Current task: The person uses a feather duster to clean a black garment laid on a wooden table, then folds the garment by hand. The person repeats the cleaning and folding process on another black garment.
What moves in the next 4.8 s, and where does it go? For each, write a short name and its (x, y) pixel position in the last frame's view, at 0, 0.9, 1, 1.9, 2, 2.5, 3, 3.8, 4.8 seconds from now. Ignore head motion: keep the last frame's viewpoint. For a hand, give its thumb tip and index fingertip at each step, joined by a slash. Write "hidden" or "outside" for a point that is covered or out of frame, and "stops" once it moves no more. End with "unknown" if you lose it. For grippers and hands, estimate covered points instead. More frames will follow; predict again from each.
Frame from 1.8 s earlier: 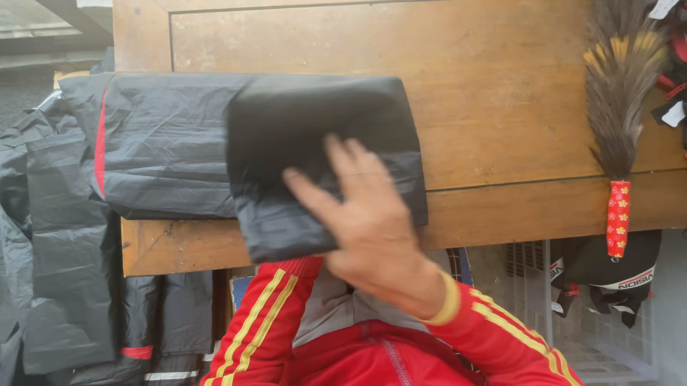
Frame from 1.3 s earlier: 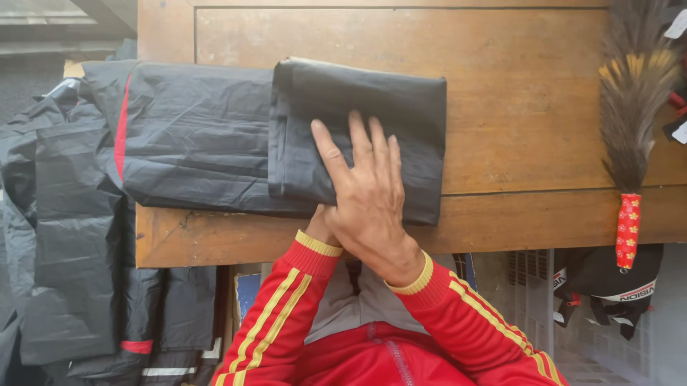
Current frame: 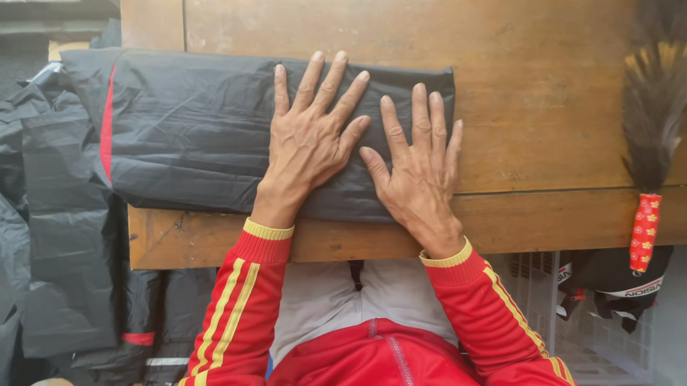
black garment with red stripe: (263, 137) (295, 122) stops
feather duster with red handle: (652, 123) (652, 123) (652, 123) (652, 123) (652, 123) (617, 129) (456, 172) (408, 154) (400, 158)
left hand: (368, 119)/(366, 75) (405, 102)/(399, 53) (403, 101)/(397, 53) (543, 162)/(578, 77) (601, 222)/(659, 145) (652, 269)/(674, 209) (408, 187)/(386, 109) (373, 190)/(295, 98) (377, 198)/(329, 111)
right hand: (362, 150)/(385, 100) (398, 112)/(426, 59) (397, 111)/(422, 61) (651, 170)/outside (666, 186)/outside (617, 213)/(642, 175) (483, 256)/(485, 217) (422, 239)/(419, 199) (438, 243)/(438, 204)

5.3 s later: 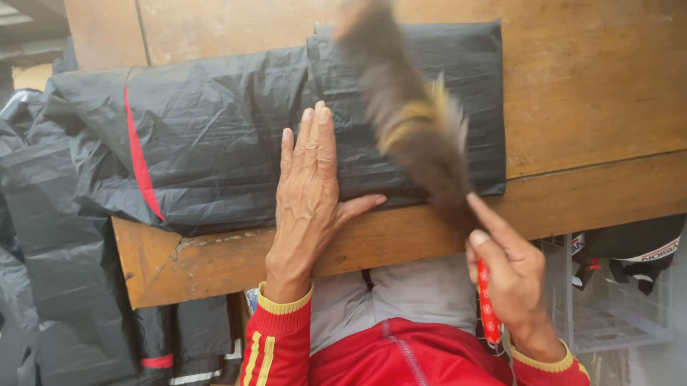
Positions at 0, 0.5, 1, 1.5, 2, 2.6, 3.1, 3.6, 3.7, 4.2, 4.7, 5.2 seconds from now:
feather duster with red handle: (424, 155) (363, 183) (462, 129) (493, 120) (436, 128) (453, 119) (405, 135) (397, 130) (473, 104) (505, 90) (369, 142) (438, 126)
left hand: (387, 194)/(328, 118) (357, 198)/(320, 118) (390, 218)/(326, 124) (395, 217)/(321, 121) (357, 164)/(328, 119) (337, 161)/(325, 123) (321, 164)/(320, 122) (324, 164)/(322, 126) (324, 162)/(324, 124) (322, 166)/(331, 124) (322, 172)/(326, 133) (323, 166)/(326, 130)
right hand: (476, 235)/(476, 196) (435, 258)/(421, 220) (467, 234)/(471, 191) (481, 227)/(496, 181) (457, 235)/(465, 188) (463, 227)/(467, 180) (449, 235)/(447, 193) (450, 220)/(443, 182) (494, 195)/(489, 158) (516, 185)/(518, 148) (409, 230)/(394, 196) (441, 226)/(436, 191)

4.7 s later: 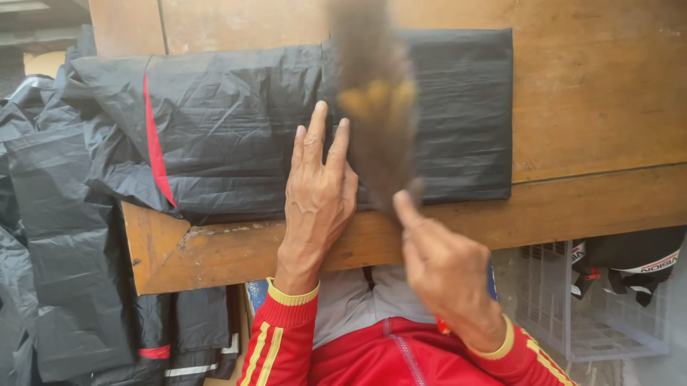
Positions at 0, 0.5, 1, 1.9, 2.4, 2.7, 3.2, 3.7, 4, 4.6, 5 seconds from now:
feather duster with red handle: (383, 139) (452, 126) (519, 119) (364, 156) (454, 122) (354, 161) (367, 157) (303, 139) (308, 166) (217, 185) (286, 148)
left hand: (334, 169)/(341, 131) (335, 162)/(341, 127) (328, 167)/(335, 123) (323, 178)/(333, 123) (319, 173)/(325, 116) (317, 179)/(317, 115) (319, 179)/(335, 117) (381, 149)/(390, 131) (379, 147)/(377, 125) (404, 136)/(378, 118) (403, 141)/(386, 111)
right hand: (418, 229)/(404, 194) (449, 225)/(446, 191) (503, 220)/(507, 181) (402, 248)/(391, 212) (447, 225)/(447, 189) (413, 258)/(401, 221) (405, 247)/(397, 212) (378, 255)/(370, 243) (351, 269)/(353, 260) (280, 272)/(266, 237) (297, 273)/(284, 242)

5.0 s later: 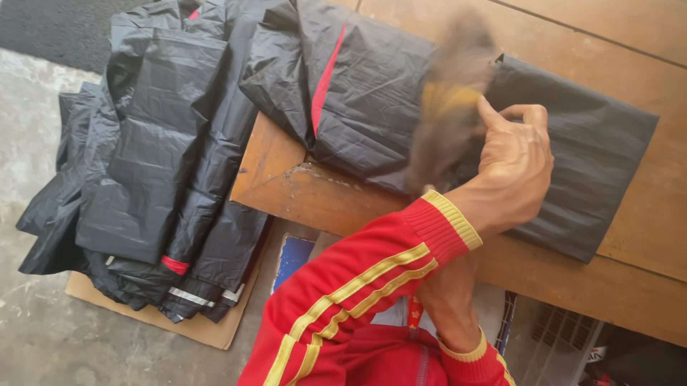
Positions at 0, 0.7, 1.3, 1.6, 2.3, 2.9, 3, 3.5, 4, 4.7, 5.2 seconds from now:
feather duster with red handle: (445, 129) (554, 144) (549, 110) (550, 103) (554, 95) (370, 108) (385, 102) (599, 138) (560, 145) (670, 182) outside
left hand: (526, 171)/(519, 140) (584, 119)/(579, 75) (531, 147)/(536, 94) (526, 144)/(532, 91) (419, 76)/(406, 28) (369, 52)/(355, 22) (370, 50)/(357, 14) (533, 160)/(546, 92) (497, 141)/(509, 103) (476, 130)/(487, 90) (474, 129)/(486, 88)
right hand: (398, 240)/(395, 208) (513, 243)/(528, 210) (526, 178)/(537, 146) (515, 173)/(531, 143) (518, 176)/(532, 149) (373, 184)/(374, 149) (395, 191)/(399, 155) (581, 217)/(593, 192) (554, 237)/(568, 206) (628, 258)/(647, 239) (573, 179)/(619, 146)

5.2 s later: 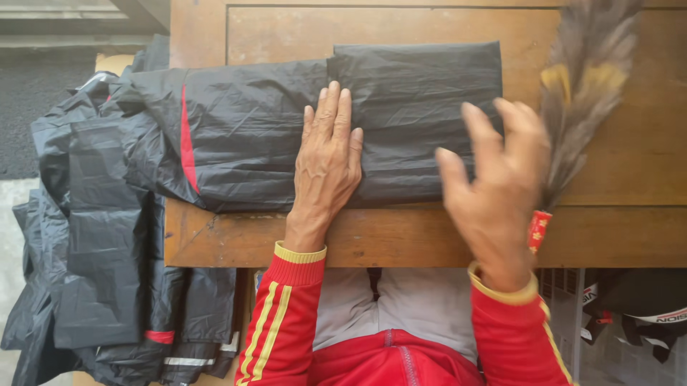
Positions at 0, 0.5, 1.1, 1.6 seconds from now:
black garment with red stripe: (306, 131) (306, 131) (306, 131) (311, 116)
left hand: (356, 131)/(347, 93) (331, 174)/(311, 147) (234, 208)/(175, 219) (294, 150)/(254, 149)
right hand: (445, 152)/(466, 112) (335, 131)/(341, 94) (335, 131)/(341, 94) (342, 131)/(346, 94)

